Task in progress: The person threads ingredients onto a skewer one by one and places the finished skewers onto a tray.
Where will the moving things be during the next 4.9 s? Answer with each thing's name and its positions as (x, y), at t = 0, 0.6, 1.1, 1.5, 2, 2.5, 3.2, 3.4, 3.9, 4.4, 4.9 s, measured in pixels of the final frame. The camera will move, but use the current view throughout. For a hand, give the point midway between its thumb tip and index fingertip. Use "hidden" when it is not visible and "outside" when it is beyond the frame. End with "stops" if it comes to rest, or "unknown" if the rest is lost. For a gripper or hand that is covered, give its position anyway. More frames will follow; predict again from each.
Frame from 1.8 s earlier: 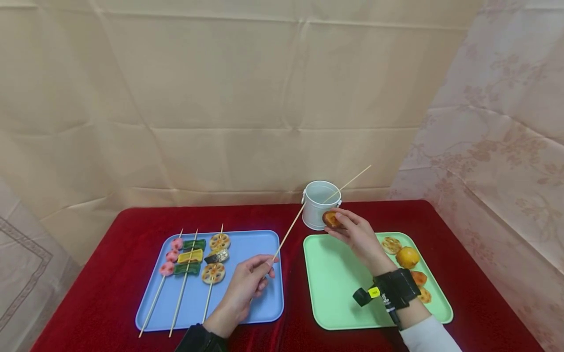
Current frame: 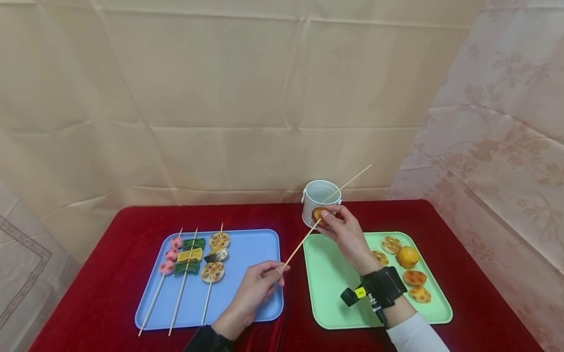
wooden skewer: (295, 251) (297, 252) (293, 241) (290, 235) (291, 239) (286, 242) (281, 243) stops
brown mushroom cap: (321, 217) (318, 216) (295, 233) (287, 240) (289, 243) (284, 247) (278, 248) stops
lotus root slice: (380, 259) (380, 259) (380, 259) (380, 259) (380, 259) (380, 259) (380, 259) (380, 259) (376, 261) (375, 261) (369, 249)
left hand: (287, 268) (293, 266) (291, 259) (288, 256) (288, 256) (281, 261) (276, 261) stops
right hand: (324, 212) (319, 213) (298, 227) (289, 236) (298, 230) (326, 232) (370, 246) (372, 250) (371, 253) (370, 259) (362, 246)

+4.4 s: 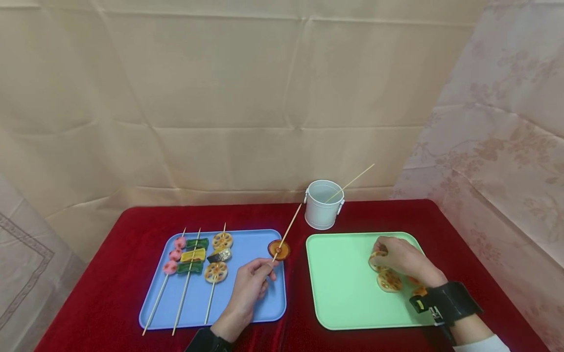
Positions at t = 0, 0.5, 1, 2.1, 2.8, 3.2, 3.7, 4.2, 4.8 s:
wooden skewer: (282, 244) (283, 244) (283, 244) (285, 248) (291, 251) stops
brown mushroom cap: (279, 250) (279, 250) (280, 251) (282, 253) stops
lotus root slice: (378, 261) (372, 250) (354, 234) (320, 219) (321, 209) (320, 208) (316, 212) (305, 223) (296, 234)
right hand: (373, 259) (365, 246) (351, 230) (324, 217) (325, 206) (325, 205) (321, 207) (310, 218) (302, 229)

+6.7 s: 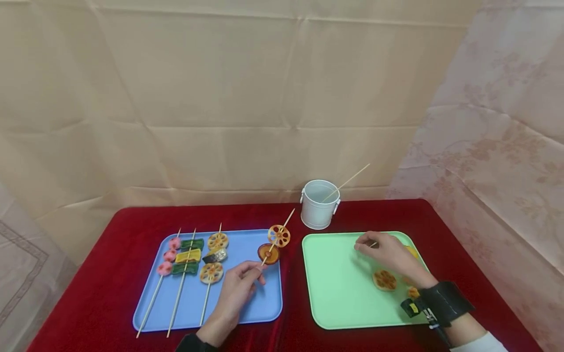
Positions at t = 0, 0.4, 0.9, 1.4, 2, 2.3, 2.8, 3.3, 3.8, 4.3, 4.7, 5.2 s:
brown mushroom cap: (268, 253) (267, 254) (264, 252) (263, 253) (265, 254) (267, 255) (270, 255) (275, 258) stops
lotus root slice: (279, 236) (277, 235) (273, 233) (273, 234) (275, 235) (277, 236) (281, 237) (285, 241) stops
lotus root slice: (384, 281) (384, 281) (384, 280) (381, 282) (353, 253) (342, 238) (327, 224) (317, 215) (310, 209) (308, 209) (304, 214) (300, 220)
left hand: (265, 265) (264, 265) (261, 264) (260, 265) (262, 265) (263, 266) (267, 267) (271, 271) stops
right hand: (356, 247) (375, 270) (377, 277) (376, 281) (346, 247) (337, 233) (328, 218) (320, 210) (316, 205) (313, 205) (310, 209) (305, 216)

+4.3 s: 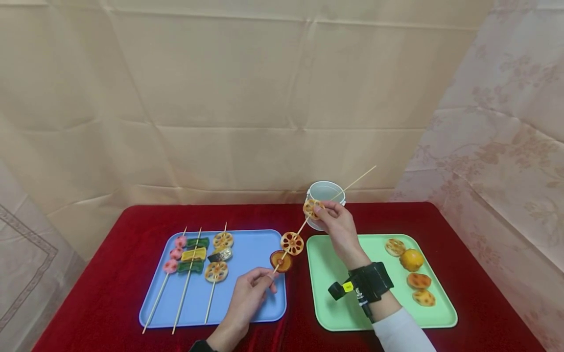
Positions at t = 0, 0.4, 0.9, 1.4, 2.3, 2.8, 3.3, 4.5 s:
wooden skewer: (284, 255) (284, 255) (283, 256) (282, 255) (280, 256) (280, 257) (283, 257) (245, 270)
brown mushroom cap: (280, 261) (280, 260) (279, 261) (278, 260) (278, 261) (277, 263) (279, 264) (245, 271)
lotus root slice: (292, 243) (292, 243) (292, 243) (290, 242) (289, 244) (288, 247) (290, 246) (250, 252)
lotus root slice: (313, 209) (308, 214) (305, 221) (299, 226) (299, 226) (297, 229) (299, 228) (254, 233)
left hand: (277, 274) (277, 273) (276, 273) (274, 275) (273, 276) (274, 276) (276, 277) (246, 289)
right hand: (318, 206) (314, 210) (310, 217) (305, 222) (302, 223) stops

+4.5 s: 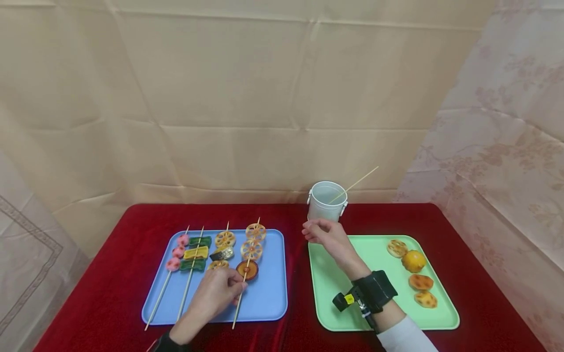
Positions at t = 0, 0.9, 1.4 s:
left hand: (247, 288) (243, 288) (241, 248)

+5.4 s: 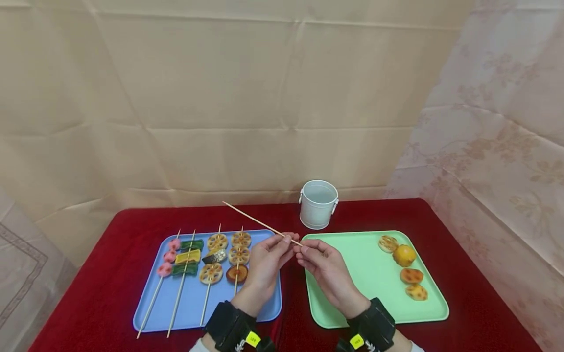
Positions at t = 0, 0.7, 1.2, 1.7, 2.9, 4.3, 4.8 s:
wooden skewer: (265, 225) (276, 220) (286, 236) (283, 234) (286, 228) (298, 252) (298, 252)
lotus root slice: (389, 243) (389, 243) (387, 243) (386, 242) (378, 241) (341, 214) (341, 215)
left hand: (292, 235) (287, 238) (285, 246) (281, 246) (279, 247) (280, 273) (281, 273)
right hand: (303, 246) (301, 252) (359, 224) (387, 232) (378, 240) (347, 210) (348, 210)

